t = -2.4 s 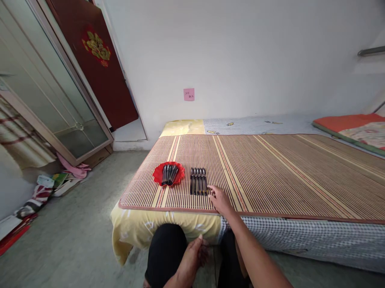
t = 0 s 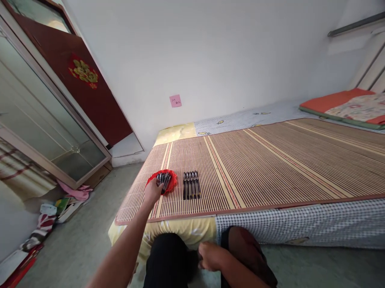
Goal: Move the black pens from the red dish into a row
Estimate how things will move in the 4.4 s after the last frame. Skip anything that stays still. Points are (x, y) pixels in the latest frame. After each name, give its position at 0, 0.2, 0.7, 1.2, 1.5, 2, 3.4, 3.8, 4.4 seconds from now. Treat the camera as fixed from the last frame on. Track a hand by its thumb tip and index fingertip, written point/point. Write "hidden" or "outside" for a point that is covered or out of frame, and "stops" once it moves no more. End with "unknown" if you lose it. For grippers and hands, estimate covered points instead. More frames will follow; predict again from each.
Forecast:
black pen: hidden hidden hidden (193, 239) (191, 245) (194, 257) (197, 255) stops
black pen cap: hidden hidden hidden (194, 220) (191, 231) (194, 238) (203, 173) stops
left hand: (162, 184)/(161, 183) (164, 185)/(163, 184) (166, 184)/(163, 184) (194, 248)/(191, 252) (194, 260)/(187, 264) (198, 258)/(197, 263) (198, 250)/(200, 259) stops
right hand: (203, 270)/(203, 266) (201, 269)/(202, 264) (201, 267)/(202, 263) (190, 253)/(192, 259) (199, 226)/(196, 232) (195, 233)/(198, 236) (203, 173)/(202, 174) unknown

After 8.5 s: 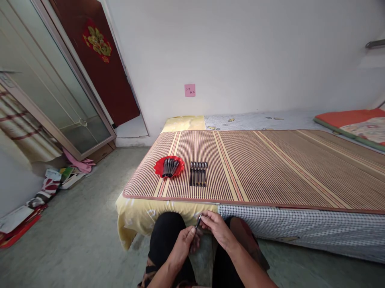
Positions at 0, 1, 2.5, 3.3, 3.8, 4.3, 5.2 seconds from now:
left hand: (196, 226)/(200, 237) (197, 227)/(197, 237) (197, 228)/(199, 237) (201, 234)/(197, 238) (201, 234)/(197, 239) (200, 232)/(197, 239) (198, 230)/(196, 239)
right hand: (200, 216)/(198, 218) (199, 216)/(196, 218) (210, 207)/(211, 210) (208, 212)/(209, 214) (210, 211)/(209, 208) (210, 211)/(209, 208) (205, 213)/(203, 212)

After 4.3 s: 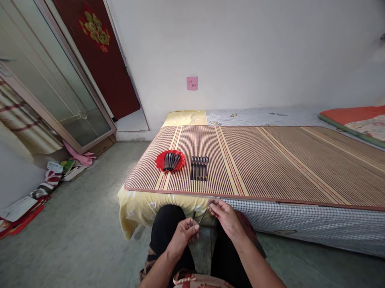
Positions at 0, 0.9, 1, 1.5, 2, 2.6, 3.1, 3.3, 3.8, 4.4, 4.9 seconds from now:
black pen: (192, 225) (191, 223) (191, 224) (193, 221) (203, 211) (209, 173) stops
thin pen refill: (204, 214) (201, 216) (200, 216) (197, 210) hidden hidden hidden hidden hidden hidden hidden
left hand: (200, 224)/(197, 230) (198, 222)/(196, 230) (198, 222)/(196, 229) (195, 217)/(200, 229) (195, 218)/(201, 226) (197, 218)/(202, 225) (197, 217)/(203, 226) (197, 217)/(203, 226) (197, 218)/(203, 227) (198, 219)/(203, 227) (200, 220)/(203, 228)
right hand: (210, 204)/(209, 201) (205, 206)/(203, 205) (204, 206)/(203, 206) (199, 207)/(200, 210) (205, 192)/(207, 195) (209, 164)/(212, 165) (210, 167)/(210, 167) (212, 171)/(210, 167) (215, 183)/(210, 176) (212, 184)/(208, 176) (211, 182)/(206, 176)

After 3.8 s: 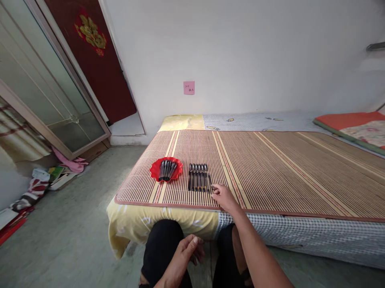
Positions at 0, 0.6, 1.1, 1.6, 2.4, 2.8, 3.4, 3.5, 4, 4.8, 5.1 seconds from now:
left hand: (197, 236)/(202, 245) (198, 237)/(203, 246) (199, 239)/(203, 246) (200, 239)/(203, 246) (200, 239)/(202, 246) (199, 239)/(202, 247) (203, 244)/(201, 255) (205, 248)/(203, 260) (206, 259)/(206, 267) (168, 171)/(167, 172) (170, 170)/(167, 171)
right hand: (215, 194)/(209, 186) (212, 194)/(207, 186) (211, 192)/(206, 186) (210, 191)/(205, 186) (210, 194)/(208, 185) (214, 189)/(212, 185) (197, 229)/(200, 236) (190, 237)/(195, 250) (190, 239)/(193, 246) (193, 251)/(194, 249) (193, 250)/(194, 248)

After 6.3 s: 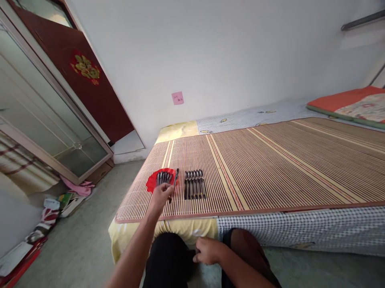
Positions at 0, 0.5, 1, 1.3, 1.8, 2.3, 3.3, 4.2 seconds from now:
black pen: hidden (182, 228) (192, 242) (194, 241) (194, 248) (199, 249) (201, 251) (202, 253)
black pen cap: hidden (185, 213) (195, 228) (198, 225) (207, 215) (213, 176) (208, 173) (207, 172)
right hand: (196, 262)/(200, 263) (192, 237)/(189, 244) (193, 228)/(193, 230) (196, 225)/(197, 228) (206, 215)/(205, 211) (213, 175)/(213, 177) (207, 172)/(207, 174) (207, 176)/(204, 168)

